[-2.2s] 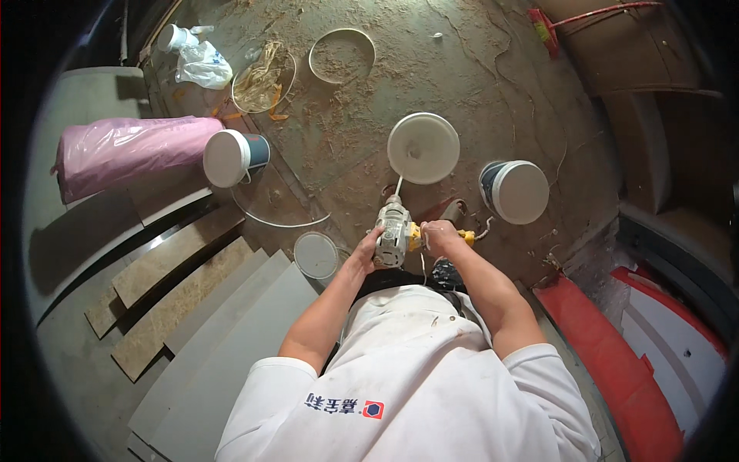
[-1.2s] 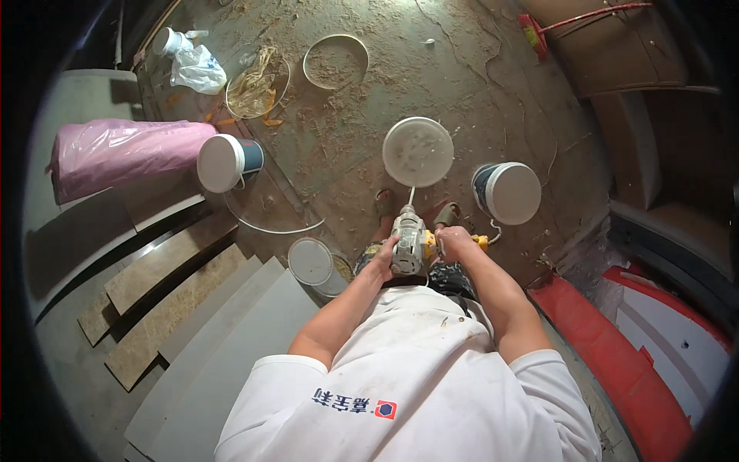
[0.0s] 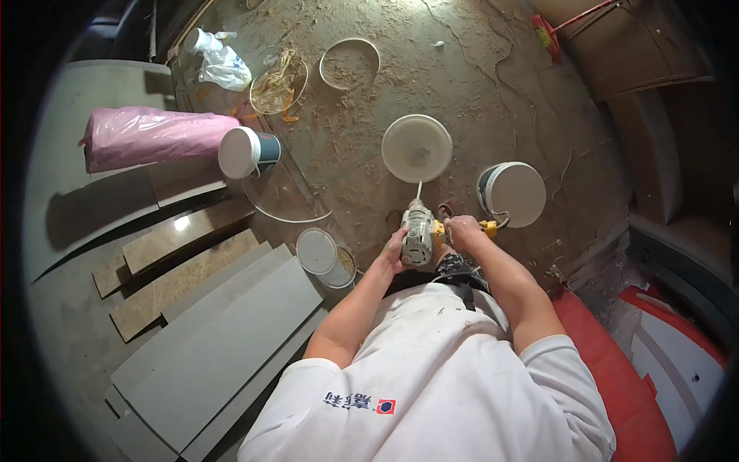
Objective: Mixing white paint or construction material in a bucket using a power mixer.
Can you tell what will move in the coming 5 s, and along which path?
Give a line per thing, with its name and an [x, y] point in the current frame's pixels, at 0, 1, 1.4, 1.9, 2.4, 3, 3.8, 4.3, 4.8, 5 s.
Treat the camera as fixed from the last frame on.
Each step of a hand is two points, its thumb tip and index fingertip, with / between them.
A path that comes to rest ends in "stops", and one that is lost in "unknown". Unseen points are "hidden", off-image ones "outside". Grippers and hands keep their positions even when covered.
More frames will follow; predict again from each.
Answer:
power mixer with yellow handle: [418, 232] [405, 237] [405, 250] [422, 261] [411, 284] [403, 273] [418, 278] [417, 277] [407, 266] [404, 261]
left hand: [409, 227]/[426, 230] [387, 234]/[407, 239] [361, 223]/[398, 243] [394, 229]/[415, 234] [369, 257]/[385, 253] [366, 255]/[380, 255] [377, 267]/[389, 267] [379, 268]/[388, 268] [372, 262]/[379, 258] [373, 260]/[378, 257]
right hand: [456, 239]/[454, 233] [445, 248]/[444, 235] [445, 272]/[439, 257] [463, 275]/[455, 262] [450, 264]/[437, 256] [439, 257]/[420, 247] [441, 266]/[420, 252] [441, 258]/[415, 248] [425, 244]/[404, 241] [417, 237]/[400, 237]

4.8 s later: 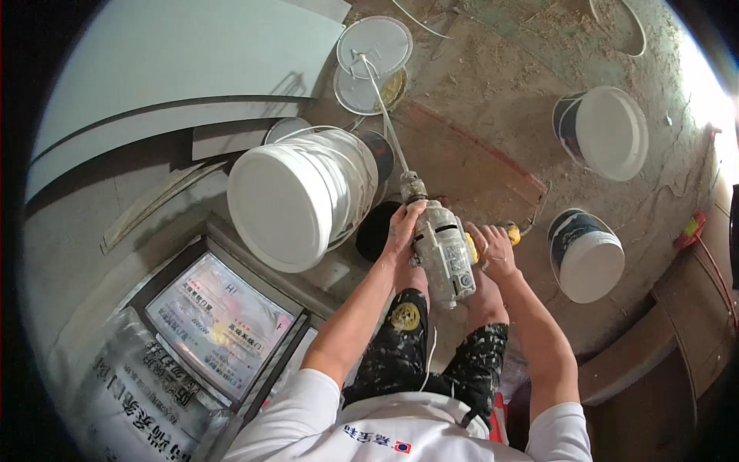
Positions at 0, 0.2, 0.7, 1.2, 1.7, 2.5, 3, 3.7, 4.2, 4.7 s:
power mixer with yellow handle: [440, 245] [440, 225] [459, 197] [460, 186] [471, 192] stops
left hand: [422, 201]/[431, 201] [421, 190]/[427, 188] [442, 171]/[440, 168] [430, 155]/[430, 166] [429, 229]/[426, 222] [488, 295]/[486, 283] [509, 366]/[511, 359] [506, 326]/[509, 330] stops
right hand: [479, 250]/[471, 221] [479, 224]/[468, 201] [491, 184]/[483, 171] [482, 211]/[479, 200] [477, 340]/[477, 339] [468, 350]/[462, 346] [496, 351]/[491, 345] [500, 326]/[495, 324] stops

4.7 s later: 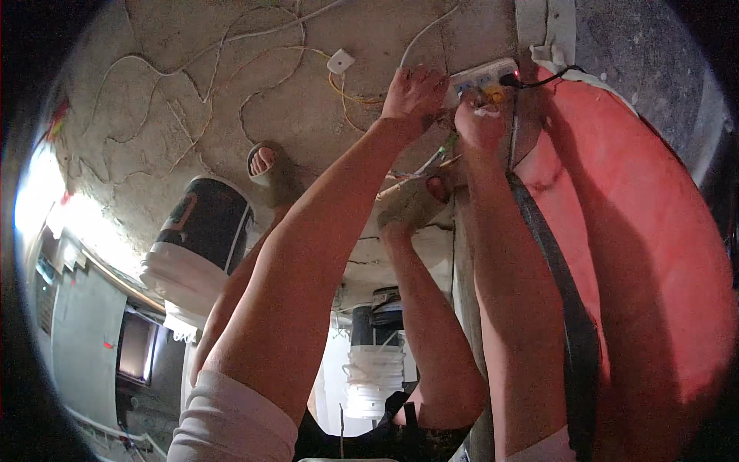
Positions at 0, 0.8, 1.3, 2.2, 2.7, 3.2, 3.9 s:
white plug with green-taped cord: [464, 99] [476, 101] [470, 99] [435, 191] [411, 142] [426, 147] [426, 147]
white plug with yellow wires: [339, 61] [339, 61] [339, 61] [339, 61] [339, 61] [345, 62] [475, 115]
left hand: [439, 110]/[443, 77] [437, 112]/[446, 84] [441, 105]/[465, 81] [335, 136]/[347, 128] [378, 200]/[378, 193] [348, 76]/[335, 85] [459, 151]/[460, 121]
right hand: [468, 91]/[489, 95] [471, 96]/[490, 105] [466, 96]/[473, 109] [426, 207]/[438, 207] [413, 135]/[423, 129] [398, 202]/[417, 186] [466, 107]/[467, 115]

